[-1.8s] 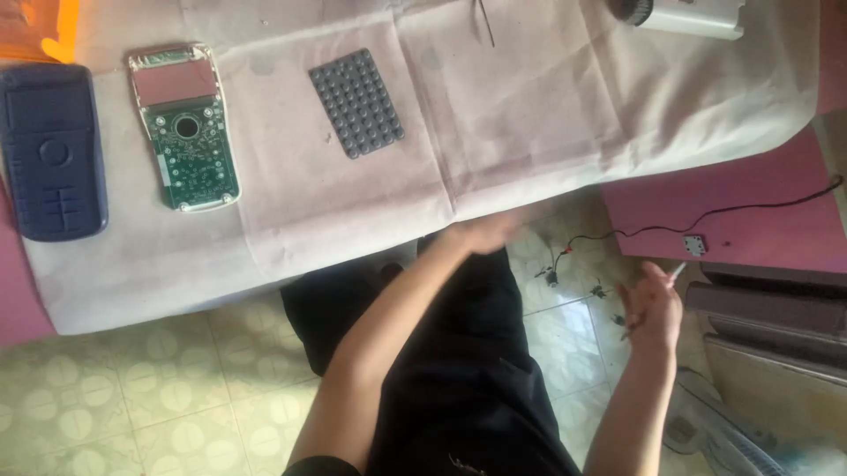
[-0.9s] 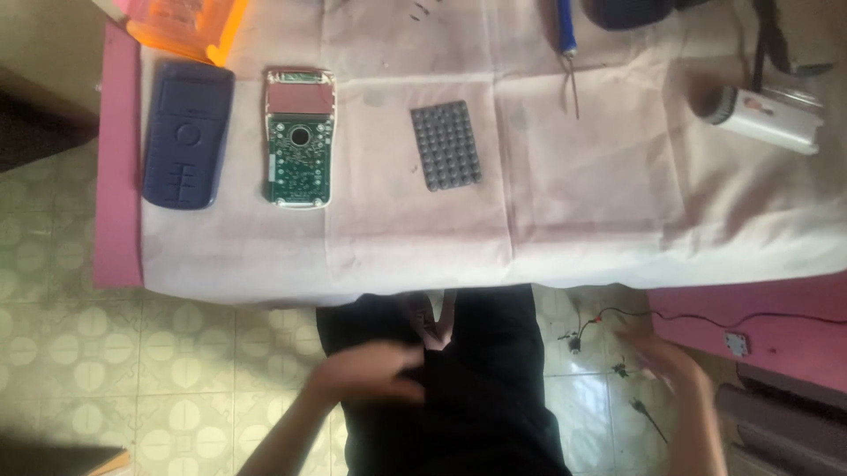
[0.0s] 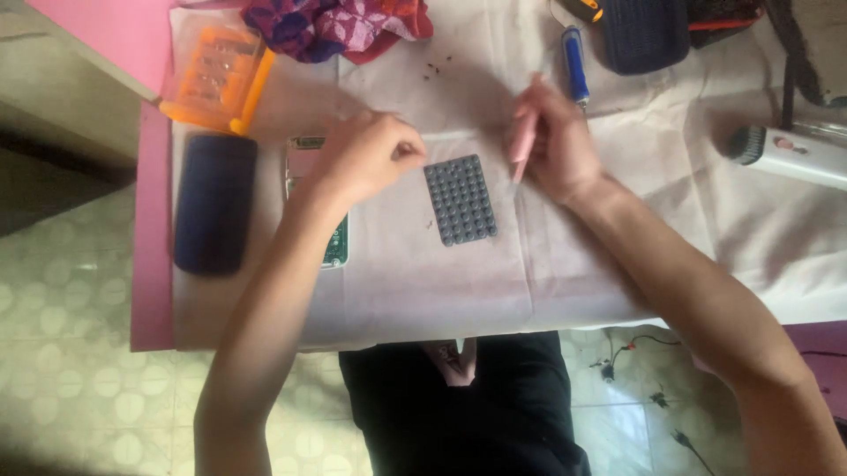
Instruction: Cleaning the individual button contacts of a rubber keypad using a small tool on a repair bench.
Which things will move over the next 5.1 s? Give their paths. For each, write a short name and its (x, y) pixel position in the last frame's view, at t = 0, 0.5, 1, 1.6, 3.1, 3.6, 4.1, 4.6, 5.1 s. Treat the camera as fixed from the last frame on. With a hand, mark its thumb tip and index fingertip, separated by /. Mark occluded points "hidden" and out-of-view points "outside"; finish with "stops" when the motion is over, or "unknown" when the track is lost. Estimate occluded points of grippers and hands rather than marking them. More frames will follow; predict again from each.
pink-handled cleaning tool: (525, 130) (583, 94) (569, 97) (557, 102) (528, 148) (526, 155) (527, 150) (525, 135) (523, 117)
left hand: (421, 158)/(425, 155) (447, 196)/(440, 184) (453, 182)/(457, 160) (451, 211)/(448, 173) (447, 197)/(426, 174) (446, 201)/(423, 178) (447, 196)/(434, 166) stops
right hand: (536, 77)/(532, 116) (607, 48)/(586, 86) (584, 58)/(561, 99) (531, 99)/(544, 108) (475, 166)/(479, 147) (471, 173)/(477, 155) (473, 164)/(484, 155) (474, 157)/(476, 145) (470, 148)/(474, 133)

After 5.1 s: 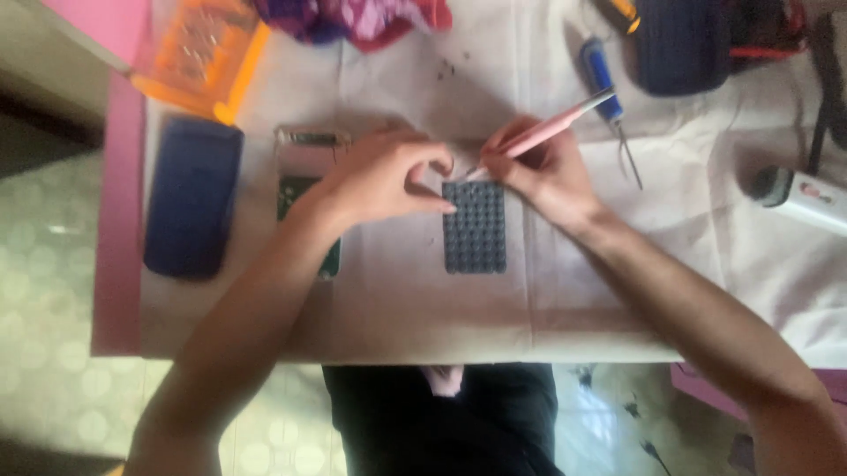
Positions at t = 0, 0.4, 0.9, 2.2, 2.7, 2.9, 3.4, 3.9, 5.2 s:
pink-handled cleaning tool: (543, 134) (551, 125) (538, 127) (528, 145) (527, 147) (526, 139) (527, 123) (527, 128) (524, 144)
left hand: (447, 213)/(443, 183) (450, 210)/(445, 180) (448, 207)/(444, 187) (450, 214)/(446, 171) (451, 213)/(443, 180) (451, 212)/(444, 181) (447, 205)/(443, 188) (449, 213)/(459, 169) (451, 215)/(451, 172)
right hand: (481, 162)/(487, 145) (502, 140)/(501, 138) (490, 154)/(491, 150) (473, 171)/(479, 151) (470, 177)/(472, 156) (476, 169)/(477, 151) (480, 160)/(479, 158) (474, 159)/(475, 150) (470, 169)/(476, 156)

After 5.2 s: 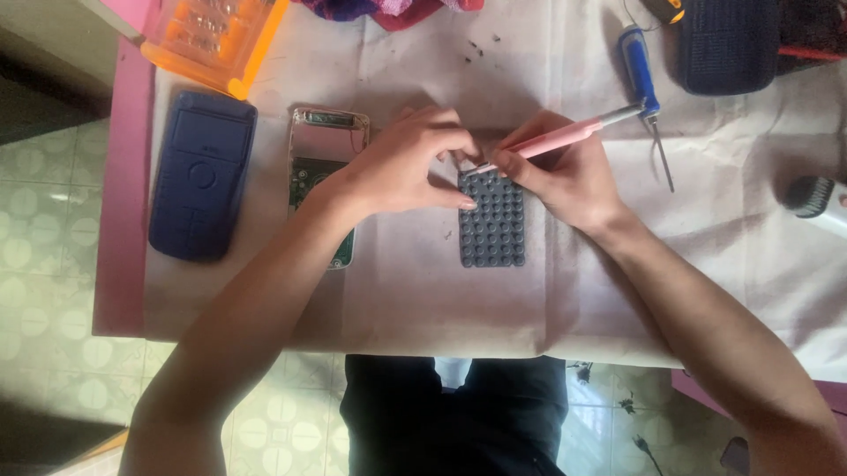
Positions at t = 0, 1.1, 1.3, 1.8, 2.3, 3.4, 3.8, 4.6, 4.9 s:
pink-handled cleaning tool: (553, 139) (563, 140) (578, 138) (568, 142) (568, 144) (567, 143) (564, 144) (570, 150) (549, 156)
right hand: (493, 162)/(500, 149) (502, 156)/(510, 146) (515, 154)/(524, 150) (507, 158)/(516, 149) (505, 163)/(515, 152) (507, 157)/(513, 148) (505, 161)/(512, 150) (506, 169)/(511, 156) (497, 180)/(499, 166)

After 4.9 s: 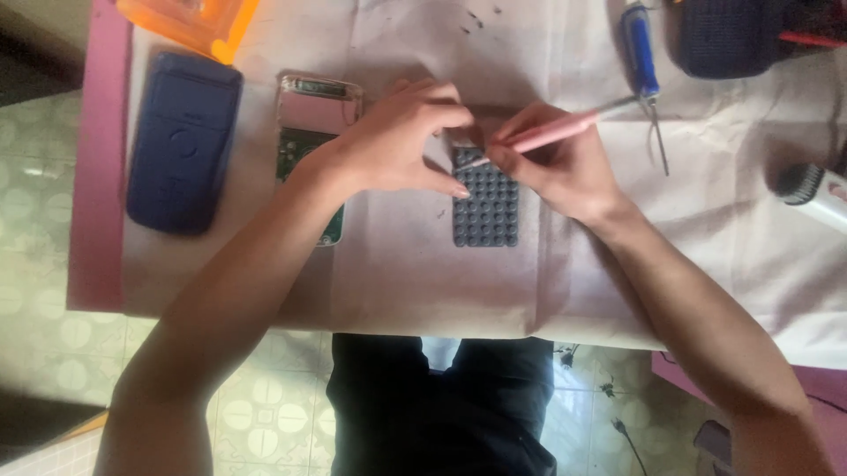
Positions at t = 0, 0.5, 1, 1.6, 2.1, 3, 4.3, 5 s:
pink-handled cleaning tool: (548, 132) (553, 127) (557, 128) (553, 128) (555, 129) (550, 134) (548, 130) (567, 127)
right hand: (494, 156)/(496, 142) (494, 151)/(498, 139) (495, 151)/(497, 139) (488, 154)/(493, 139) (491, 154)/(494, 138) (486, 158)/(489, 145) (492, 154)/(494, 141) (505, 146)/(510, 130)

